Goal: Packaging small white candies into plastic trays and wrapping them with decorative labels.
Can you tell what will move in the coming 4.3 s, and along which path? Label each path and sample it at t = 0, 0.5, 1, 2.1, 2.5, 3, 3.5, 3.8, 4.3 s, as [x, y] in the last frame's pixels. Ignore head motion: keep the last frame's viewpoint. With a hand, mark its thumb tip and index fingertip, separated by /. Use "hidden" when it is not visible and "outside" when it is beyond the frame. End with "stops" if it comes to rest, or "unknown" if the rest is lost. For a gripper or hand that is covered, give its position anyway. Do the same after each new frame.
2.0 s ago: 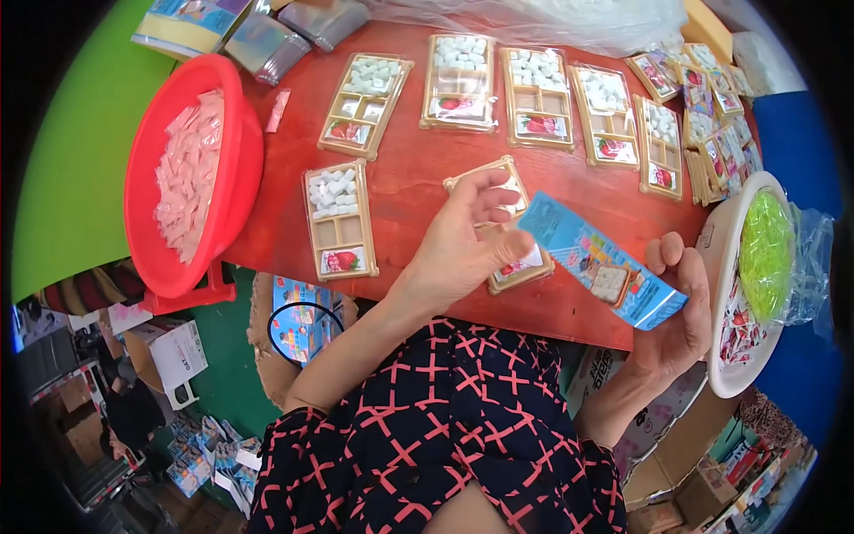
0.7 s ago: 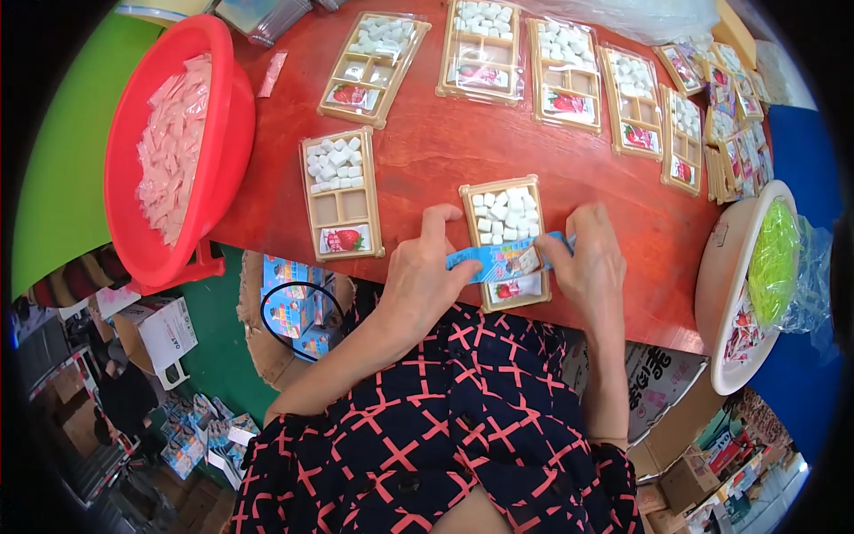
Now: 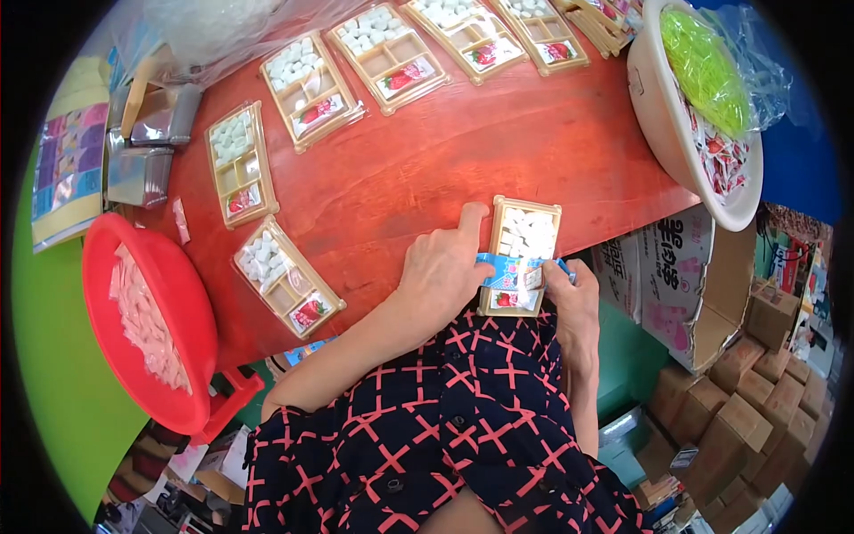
tan plastic candy tray: [519, 256] [572, 257] [584, 251] [532, 301] outside hidden hidden hidden hidden
blue label strip: [516, 274] [567, 267] [575, 278] [533, 269] [522, 9] hidden hidden hidden hidden
blue label strip: hidden hidden hidden hidden hidden [59, 202] [59, 202] [59, 202] [72, 174]
left hand: [484, 268]/[472, 218] [541, 255]/[525, 211] [546, 267]/[543, 245] [510, 273]/[496, 265] [414, 217]/[388, 171] [259, 261]/[248, 251] [251, 316]/[230, 306] [39, 296]/[33, 290] [51, 200]/[54, 191]
right hand: [546, 263]/[551, 276] [593, 265]/[606, 286] [584, 276]/[615, 300] [547, 292]/[532, 257] [538, 16]/outside [218, 85]/[211, 84] [126, 118]/[122, 110] [124, 149]/[119, 144] [77, 139]/[59, 143]

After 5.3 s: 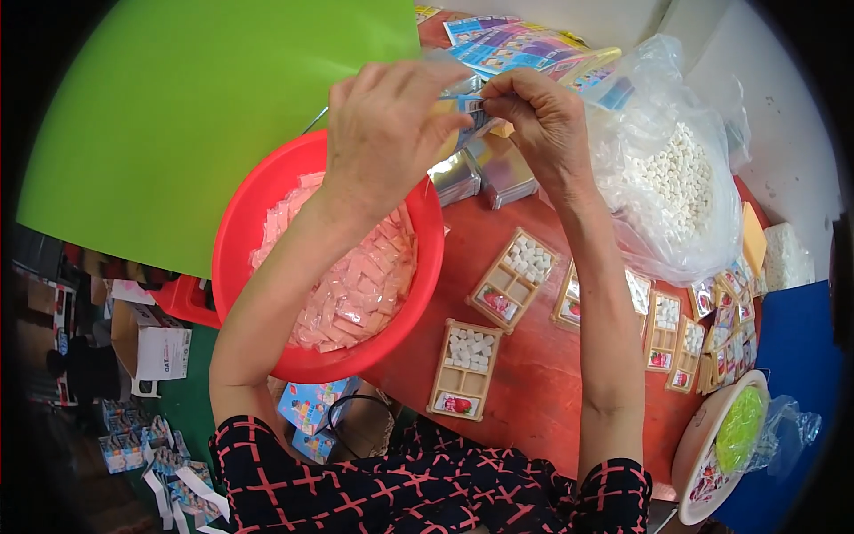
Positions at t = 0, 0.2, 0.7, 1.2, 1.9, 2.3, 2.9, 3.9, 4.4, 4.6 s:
blue label strip: [467, 113] [475, 125] [475, 126] [486, 103] [492, 121] [497, 136] [500, 122] [519, 138] [547, 126] [568, 125]
yellow backing sheet of labels: [487, 87] [464, 124] [456, 137] [468, 116] [504, 101] [502, 102] [482, 116] [487, 138] [493, 130] [494, 141]
left hand: [451, 104]/[452, 91] [457, 116]/[458, 102] [464, 115]/[458, 110] [462, 93]/[464, 95] [483, 129]/[484, 118] [493, 136]/[488, 127] [488, 107]/[482, 109] [515, 127]/[511, 140] [506, 100]/[495, 100] [518, 113]/[508, 107]
right hand: [496, 101]/[487, 93] [496, 112]/[489, 106] [493, 111]/[490, 112] [515, 139]/[487, 114] [515, 129]/[517, 114] [512, 135]/[507, 124] [536, 136]/[534, 107] [538, 147]/[530, 142] [548, 144]/[563, 126] [553, 135]/[562, 129]

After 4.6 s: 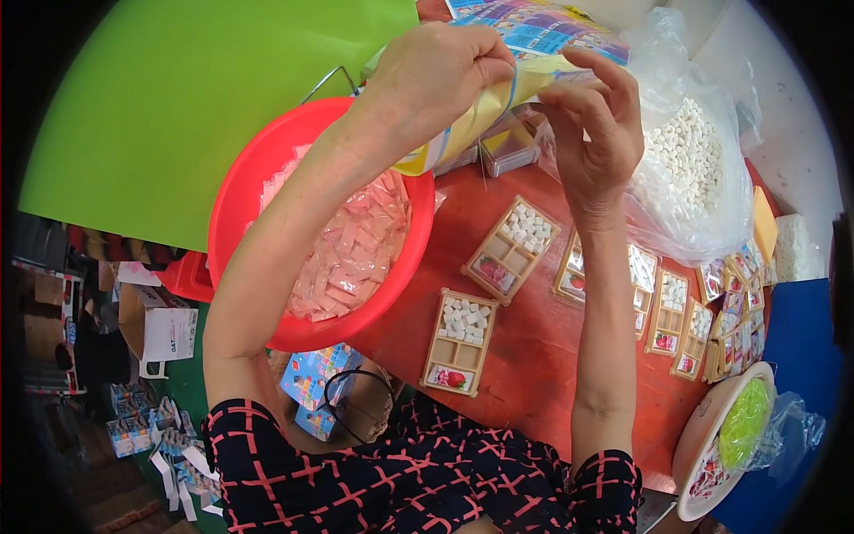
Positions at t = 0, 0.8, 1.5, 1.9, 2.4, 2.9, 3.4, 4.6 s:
tan plastic candy tray: [459, 342] [459, 342] [522, 376] [581, 393] [581, 393] [579, 393] [567, 438] [595, 467]
blue label strip: [560, 83] [655, 322] [634, 394] [629, 426] [575, 416] [571, 403] [557, 449] [597, 492]
yellow backing sheet of labels: [487, 104] [458, 92] [434, 84] stops
left hand: [506, 70]/[497, 67] [418, 72]/[407, 49] [512, 378]/[503, 347] [587, 382]/[577, 337] [554, 398]/[556, 365] [554, 386]/[553, 353] [544, 435]/[549, 416] [576, 457]/[583, 451]
right hand: [545, 93]/[553, 84] [690, 378]/[686, 346] [667, 446]/[660, 438] [660, 466]/[652, 458] [600, 433]/[609, 441] [597, 410]/[609, 429] [572, 459]/[581, 479] [586, 485]/[601, 503]

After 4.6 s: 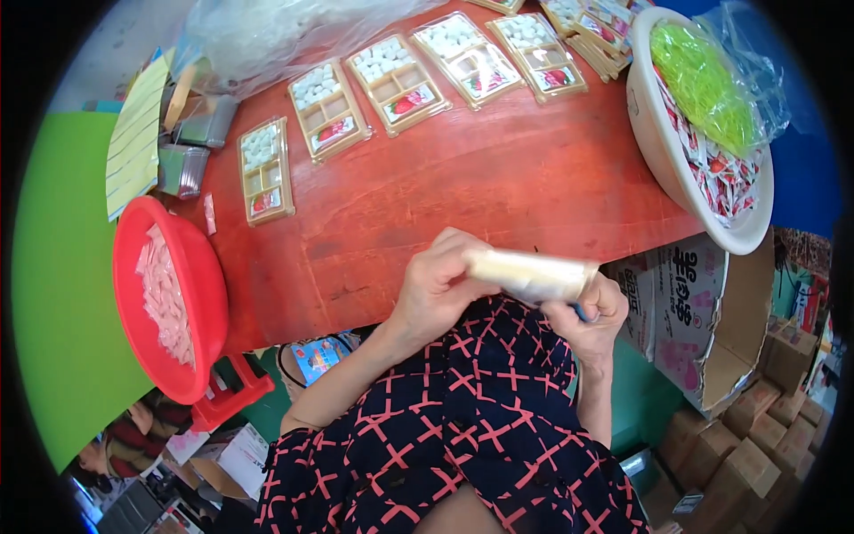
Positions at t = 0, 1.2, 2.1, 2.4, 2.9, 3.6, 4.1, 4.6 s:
tan plastic candy tray: [531, 276] [487, 79] hidden hidden hidden hidden hidden hidden
blue label strip: [567, 304] [473, 117] hidden hidden hidden hidden hidden hidden
yellow backing sheet of labels: [137, 136] [137, 136] [157, 128] [164, 65] outside [408, 6] [237, 22] [187, 78]
left hand: [496, 283]/[497, 270] [421, 218]/[402, 174] [119, 179]/[116, 187] [183, 151]/[173, 162] unknown
right hand: [541, 305]/[590, 313] [497, 95]/[508, 58] [462, 114]/[450, 106] [287, 39]/[286, 37] outside outside outside [174, 51]/[161, 64]

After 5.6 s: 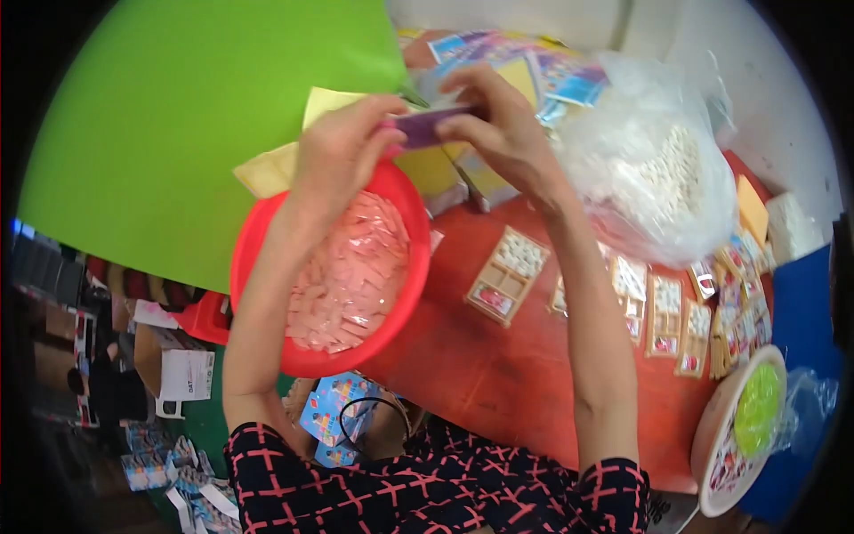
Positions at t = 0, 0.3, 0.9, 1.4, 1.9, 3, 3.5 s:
yellow backing sheet of labels: [407, 133] [381, 138] [382, 144] [417, 157] [465, 141] [509, 138] [499, 156]
purple label strip: [454, 123] [454, 122] [453, 114] [497, 132] [522, 159] hidden hidden
left hand: [400, 132]/[401, 99] [402, 138]/[411, 106] [404, 115]/[411, 115] [463, 129]/[466, 132] [512, 147]/[503, 147] [526, 168]/[519, 170] [501, 146]/[499, 150]
right hand: [441, 119]/[436, 93] [456, 124]/[449, 104] [469, 117]/[450, 83] [505, 140]/[491, 100] [542, 156]/[530, 143] [552, 164]/[554, 145] [541, 169]/[537, 153]

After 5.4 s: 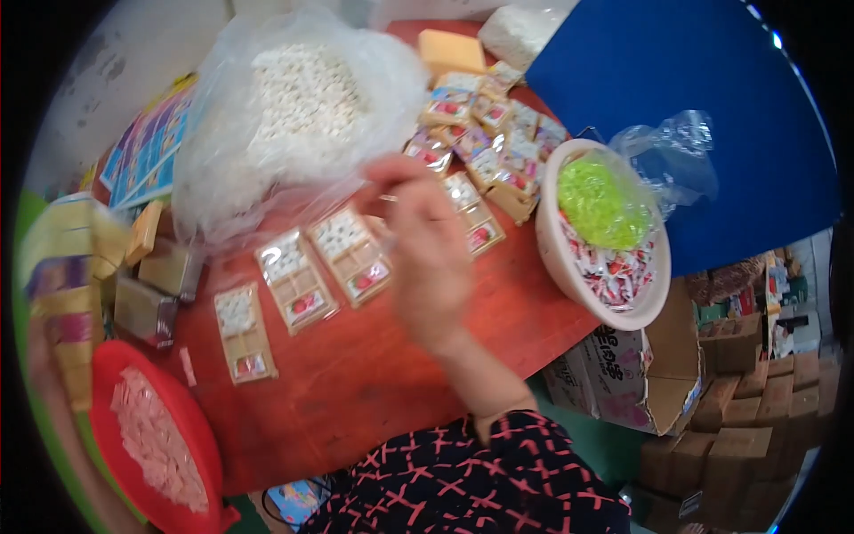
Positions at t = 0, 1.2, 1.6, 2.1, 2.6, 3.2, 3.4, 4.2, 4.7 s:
purple label strip: hidden [528, 374] [501, 391] [508, 373] [497, 349] [487, 336] [488, 358] [474, 362] [374, 429]
tan plastic candy tray: [471, 214] [460, 221] [485, 315] [491, 326] [491, 326] [487, 327] [485, 346] [470, 351] [364, 417]
right hand: [393, 216]/[379, 221] [548, 343]/[538, 352] [554, 351]/[545, 362] [566, 338]/[558, 353] [528, 332]/[541, 330] [509, 317]/[536, 321] [506, 339]/[534, 343] [492, 342]/[510, 348] [383, 398]/[393, 385]

